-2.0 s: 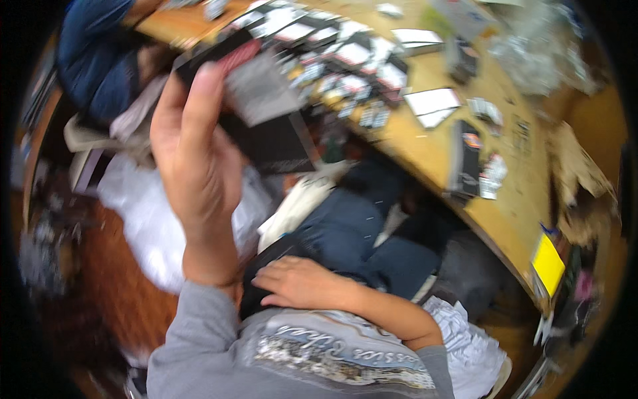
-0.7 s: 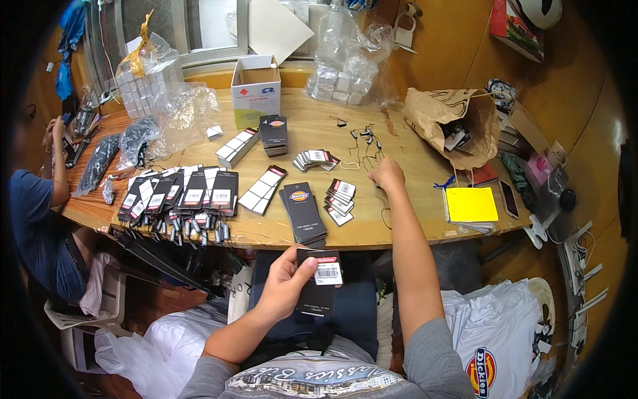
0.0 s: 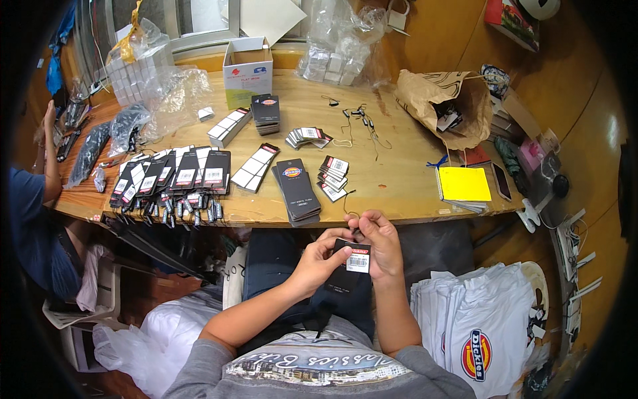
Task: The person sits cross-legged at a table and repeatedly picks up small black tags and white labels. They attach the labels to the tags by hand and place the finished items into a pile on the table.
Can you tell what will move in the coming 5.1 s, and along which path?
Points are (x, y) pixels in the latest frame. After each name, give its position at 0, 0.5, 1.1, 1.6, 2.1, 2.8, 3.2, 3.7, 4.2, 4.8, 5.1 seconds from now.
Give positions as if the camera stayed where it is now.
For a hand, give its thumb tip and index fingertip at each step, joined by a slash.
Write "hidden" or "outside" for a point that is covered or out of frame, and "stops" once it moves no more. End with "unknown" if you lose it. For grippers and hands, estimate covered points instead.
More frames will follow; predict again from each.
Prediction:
black hang tag set with barcode label: (347, 274) (351, 282) (340, 259) (322, 247) (320, 254) (326, 254) (326, 249) (334, 252) (337, 259) (337, 254) (341, 255)
black string with plastic seal: (354, 227) (360, 250) (354, 248) (338, 263) (336, 270) (339, 246) hidden hidden hidden hidden hidden
left hand: (352, 247)/(357, 245) (356, 266)/(362, 263) (335, 257)/(337, 253) (324, 246)/(315, 245) (328, 253)/(317, 246) (323, 254)/(322, 249) (321, 256)/(326, 241) (324, 260)/(328, 243) (330, 272)/(342, 255) (324, 259)/(329, 248) (326, 263)/(333, 249)
right hand: (363, 221)/(363, 217) (364, 234)/(363, 227) (438, 228)/(434, 217) (345, 251)/(350, 246) (338, 256)/(342, 253) (338, 252)/(344, 247) (345, 248)/(351, 244) (343, 256)/(350, 252) (349, 264)/(356, 258) (344, 259)/(352, 254) (345, 259)/(353, 254)

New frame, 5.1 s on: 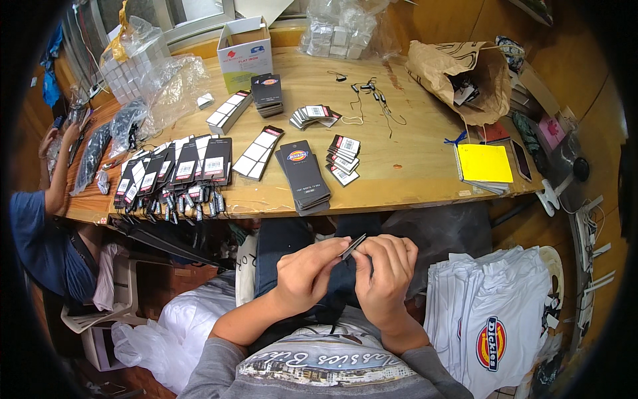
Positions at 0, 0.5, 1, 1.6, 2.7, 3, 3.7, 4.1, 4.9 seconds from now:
black hang tag set with barcode label: (352, 247) (355, 249) (344, 259) (349, 260) (330, 274) (326, 289) (335, 275) (340, 267) (335, 278)
black string with plastic seal: hidden hidden hidden hidden hidden (332, 273) (350, 252) (348, 258) (343, 262)
left hand: (336, 256)/(343, 242) (334, 263)/(348, 246) (327, 261)/(329, 258) (335, 268)/(339, 263) (339, 265)/(338, 264) (298, 227)/(304, 231) (283, 234)/(289, 224) (327, 252)/(330, 245) (337, 265)/(331, 244)
right hand: (357, 252)/(365, 247) (355, 248)/(366, 244) (344, 264)/(356, 261) (343, 266)/(356, 262) (335, 275)/(342, 263) (340, 282)/(346, 270) (345, 256)/(354, 242) (356, 255)/(353, 248) (348, 257)/(346, 253)

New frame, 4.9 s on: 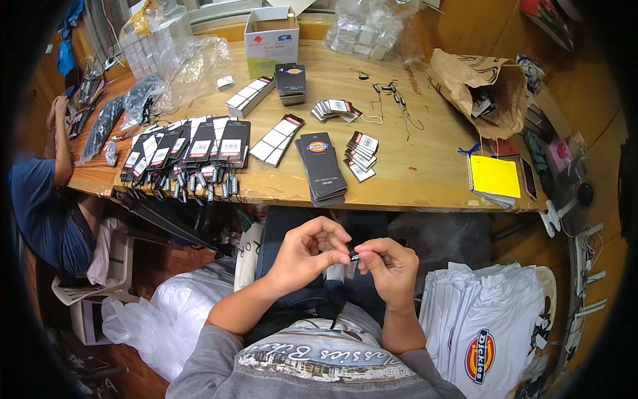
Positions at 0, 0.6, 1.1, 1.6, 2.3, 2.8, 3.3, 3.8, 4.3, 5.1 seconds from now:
black hang tag set with barcode label: (345, 271) (343, 275) (308, 273) (260, 238) (274, 264) (104, 169) (141, 149) (134, 152) (135, 158) (141, 146)
black string with plastic seal: (355, 256) (360, 257) (369, 223) (341, 223) (290, 276) hidden hidden hidden hidden hidden
left hand: (349, 258)/(345, 237) (346, 267)/(362, 255) (333, 260)/(341, 244) (221, 209)/(228, 195) (281, 286)/(284, 280) (106, 213)/(97, 213) (130, 172)/(130, 167) (134, 200)/(137, 166) (127, 172)/(132, 157) (145, 161)/(155, 152)
right hand: (360, 252)/(359, 248) (367, 249)/(365, 244) (381, 215)/(370, 212) (352, 222)/(343, 215) (302, 282)/(297, 275) (300, 313)/(293, 304) (320, 296)/(318, 287) (323, 295)/(322, 286) unknown

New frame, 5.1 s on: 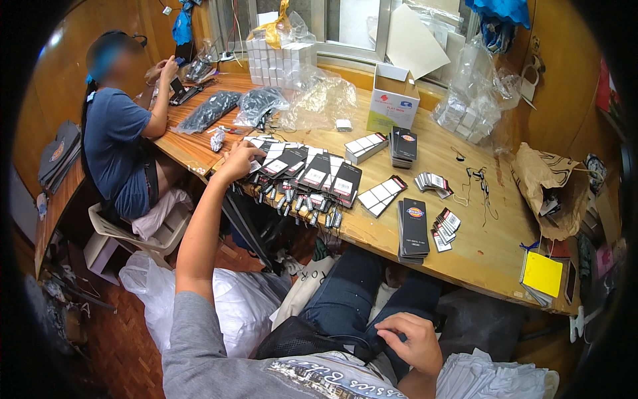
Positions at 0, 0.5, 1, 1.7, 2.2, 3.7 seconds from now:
stack of long white labels: (382, 197) (382, 197) (382, 197) (382, 197) (382, 197) (392, 204)
left hand: (250, 161)/(261, 158) (260, 166)/(260, 161) (224, 197)/(224, 196) (293, 167)/(286, 139) (392, 192)/(384, 171) (393, 191)/(382, 181)

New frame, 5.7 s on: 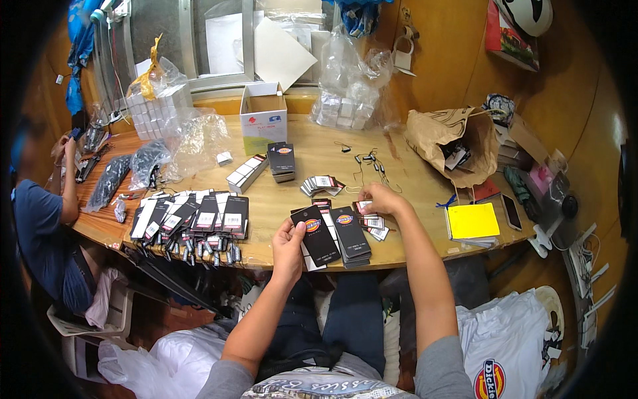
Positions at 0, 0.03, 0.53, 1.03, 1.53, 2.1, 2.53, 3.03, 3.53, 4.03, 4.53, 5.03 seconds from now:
black Dickies hang tag: (316, 235) (316, 236) (324, 243) (305, 235) (306, 234) (305, 236) (303, 237) (304, 235) (181, 219) (305, 283) (322, 291) (327, 297)
small white barcode label: (365, 206) (366, 207) (320, 225) (298, 222) (298, 221) (297, 223) (294, 223) (295, 222) (301, 244) (310, 273) (327, 294) (324, 294)
black string with plastic seal: hidden hidden hidden (387, 182) (387, 182) (420, 217) (401, 194) (411, 219) (402, 229) (381, 253) (347, 287) (348, 286)
left hand: (303, 221)/(309, 216) (303, 221)/(309, 216) (309, 229)/(312, 220) (290, 221)/(294, 216) (292, 222)/(295, 217) (290, 222)/(294, 218) (287, 220)/(290, 215) (288, 222)/(289, 216) (144, 249)/(143, 225) (303, 273)/(298, 259) (325, 296)/(314, 287) (329, 300)/(324, 294)
right hand: (364, 213)/(361, 198) (365, 213)/(363, 198) (326, 222)/(333, 219) (402, 220)/(393, 211) (409, 206)/(412, 203) (422, 221)/(426, 217) (395, 201)/(393, 197) (409, 212)/(416, 211) (416, 205)/(417, 207) (390, 286)/(395, 281) (339, 297)/(345, 295) (341, 294)/(346, 295)

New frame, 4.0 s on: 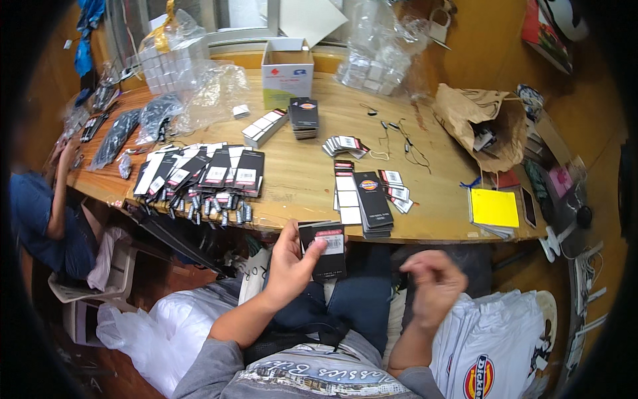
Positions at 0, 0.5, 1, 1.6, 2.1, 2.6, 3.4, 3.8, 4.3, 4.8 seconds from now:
black Dickies hang tag: (323, 251) (339, 262) (344, 270) (344, 264) (340, 270) (357, 271) (354, 270) (352, 268) (358, 272) (363, 275)
small white barcode label: (330, 241) (344, 266) (340, 266) (335, 266) (348, 273) hidden hidden hidden hidden hidden
black string with plastic seal: (416, 228) (381, 264) (381, 263) hidden hidden hidden hidden hidden hidden hidden
left hand: (321, 240)/(317, 224) (342, 268)/(331, 256) (345, 273)/(343, 267) (335, 269)/(334, 259) (337, 277)/(341, 259) (339, 276)/(353, 265) (336, 274)/(344, 264) (334, 273)/(340, 264) (341, 278)/(352, 270) (342, 283)/(352, 274)
right hand: (414, 264)/(420, 260) (358, 271)/(364, 269) (359, 267)/(365, 269) (357, 273)/(366, 269) (361, 276)/(367, 274) (362, 272)/(369, 271) (356, 277)/(365, 275) (354, 273)/(363, 273) (356, 276)/(365, 277) (362, 280)/(370, 275)

